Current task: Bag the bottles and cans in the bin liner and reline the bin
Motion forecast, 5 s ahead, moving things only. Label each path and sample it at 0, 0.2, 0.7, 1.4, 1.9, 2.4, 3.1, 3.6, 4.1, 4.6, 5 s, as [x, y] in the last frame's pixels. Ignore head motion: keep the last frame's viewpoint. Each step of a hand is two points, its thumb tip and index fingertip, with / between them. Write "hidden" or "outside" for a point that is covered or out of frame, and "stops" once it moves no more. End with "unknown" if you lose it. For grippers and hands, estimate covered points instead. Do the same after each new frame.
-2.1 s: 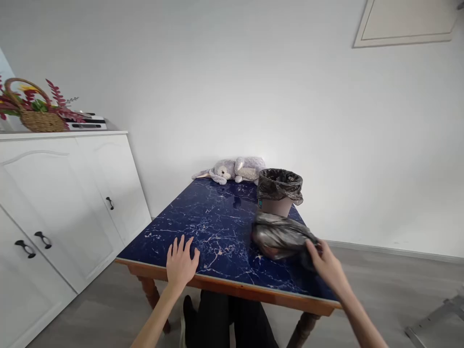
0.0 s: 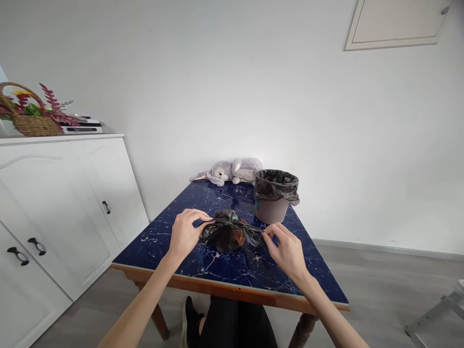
black plastic bin liner: [229, 233] [229, 233] [227, 243] [231, 236] [232, 245] [229, 252] [232, 236] [206, 270] [216, 232] [220, 219] [222, 222]
left hand: [213, 220]/[211, 223] [206, 214]/[205, 218] [206, 209]/[211, 204] [206, 206]/[215, 205] [224, 217]/[226, 217] [234, 230]/[237, 228] [210, 199]/[208, 209] [206, 196]/[210, 202] [224, 176]/[225, 181] [214, 184]/[214, 187] [218, 235]/[226, 237]
right hand: [265, 232]/[267, 239] [270, 227]/[274, 236] [266, 220]/[269, 230] [281, 213]/[283, 221] [234, 246]/[241, 238] [246, 235]/[244, 241] [257, 289]/[255, 272] [235, 245]/[225, 248] [221, 256]/[219, 236] [233, 257]/[221, 240] [222, 259]/[211, 245]

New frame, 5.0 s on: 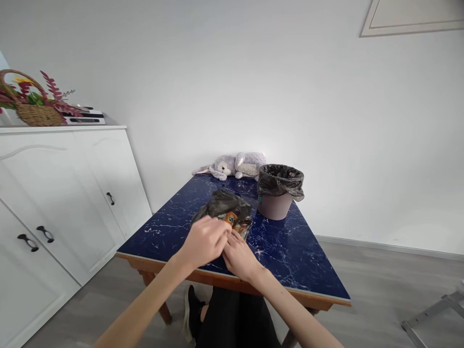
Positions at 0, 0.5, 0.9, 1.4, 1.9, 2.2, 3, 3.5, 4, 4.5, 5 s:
black plastic bin liner: [225, 215] [228, 226] [231, 230] [238, 233] [232, 232] [232, 233] [236, 235] [236, 234] [234, 232] [230, 229] [230, 238]
clear bottle with teal cap: hidden hidden hidden hidden hidden hidden [212, 258] [211, 260] [212, 254] [223, 251] [163, 225]
left hand: [221, 228]/[229, 230] [215, 231]/[211, 220] [212, 241]/[212, 221] [218, 245]/[217, 231] [214, 252]/[207, 230] [206, 258]/[202, 239] [210, 263]/[208, 247] [204, 266]/[207, 254] [200, 268]/[207, 262] [218, 277]/[208, 245] [181, 227]/[166, 218]
right hand: [224, 251]/[213, 237] [225, 258]/[220, 251] [242, 251]/[240, 255] [257, 250]/[261, 236] [243, 247]/[237, 224] [239, 253]/[231, 243] [233, 259]/[226, 252] [229, 255]/[226, 249] [216, 250]/[223, 237] [234, 247]/[238, 237] [240, 255]/[235, 252]

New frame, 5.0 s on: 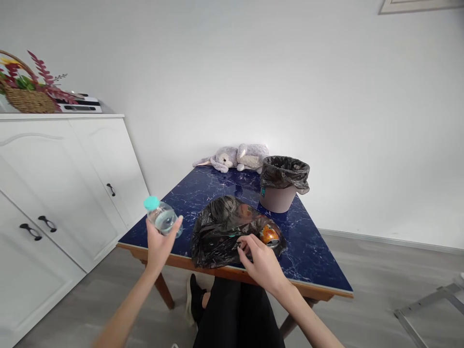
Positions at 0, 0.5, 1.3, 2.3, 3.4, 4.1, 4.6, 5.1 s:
black plastic bin liner: [232, 231] [230, 231] [236, 230] [238, 238] [238, 240] stops
clear bottle with teal cap: [163, 217] [164, 198] [168, 196] stops
clear bottle with teal cap: hidden [230, 233] [247, 251] [151, 211] [155, 205] stops
orange soda can: hidden hidden hidden hidden hidden [179, 269] [156, 242] [142, 225]
left hand: [181, 219]/[166, 210] [177, 199]/[160, 195] [225, 281]/[235, 268] [160, 208]/[142, 202] [236, 288]/[250, 287] [190, 271]/[177, 251] unknown
right hand: [242, 248]/[237, 245] [232, 237]/[229, 233] [248, 256]/[242, 245] [248, 256]/[244, 243] [251, 262]/[244, 255] [266, 306]/[257, 278] [270, 261]/[269, 238] [273, 247]/[267, 228]

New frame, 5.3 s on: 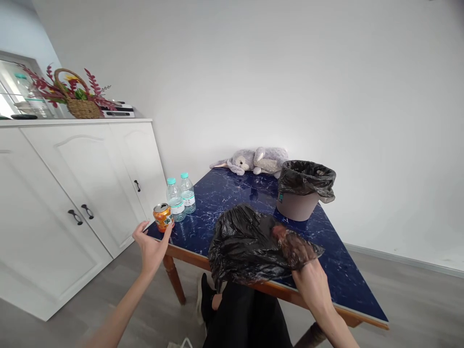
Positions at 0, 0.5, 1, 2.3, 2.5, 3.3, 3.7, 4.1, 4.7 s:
black plastic bin liner: [255, 246] [253, 244] [258, 243] [254, 245] [253, 245] [268, 252] [266, 254] [260, 254] [256, 247]
orange soda can: [285, 239] [283, 243] [259, 301] [194, 208] stops
left hand: [172, 227]/[149, 221] [203, 256]/[205, 254] [255, 320]/[255, 271] [208, 232]/[206, 221] [206, 226]/[203, 219] [233, 252]/[235, 245] [241, 236]/[246, 226] [233, 238]/[230, 222] [221, 233]/[222, 223]
right hand: [294, 258]/[289, 236] [288, 265]/[293, 250] unknown

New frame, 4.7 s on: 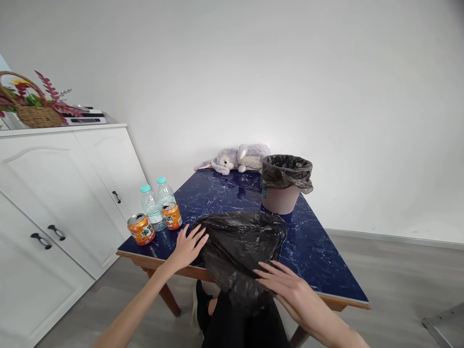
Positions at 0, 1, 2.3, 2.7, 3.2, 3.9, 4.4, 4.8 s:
black plastic bin liner: [241, 251] [245, 253] [239, 238] [239, 241] [246, 242] [248, 238] [245, 239] [248, 244]
left hand: [205, 240]/[207, 230] [188, 257]/[193, 257] [213, 250]/[219, 235] [190, 270]/[196, 247] [212, 264]/[213, 247] [242, 252]/[245, 235] [229, 268]/[229, 246] [232, 233]/[232, 229]
right hand: [276, 289]/[253, 281] [286, 256]/[276, 255] [256, 221]/[256, 214] [217, 271]/[214, 238] [241, 237]/[237, 233] [257, 239]/[249, 230] [258, 258]/[249, 254] [267, 237]/[263, 239]

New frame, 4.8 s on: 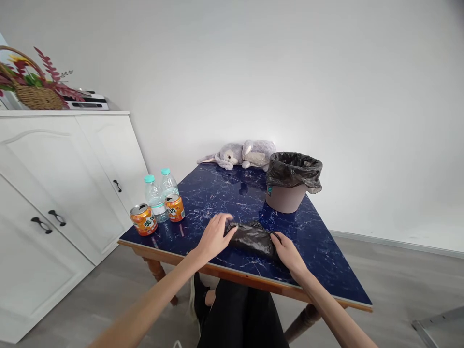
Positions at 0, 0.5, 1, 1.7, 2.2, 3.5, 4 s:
black plastic bin liner: [252, 239] [257, 237] [257, 238] [258, 238] [255, 235] [271, 234] [302, 237]
left hand: [236, 227]/[236, 223] [259, 243]/[261, 228] unknown
right hand: [272, 233]/[266, 235] [275, 233]/[270, 230] [234, 244]/[238, 224] [252, 248]/[257, 230] [252, 247]/[258, 231] [258, 251]/[263, 236] [302, 259]/[295, 243]

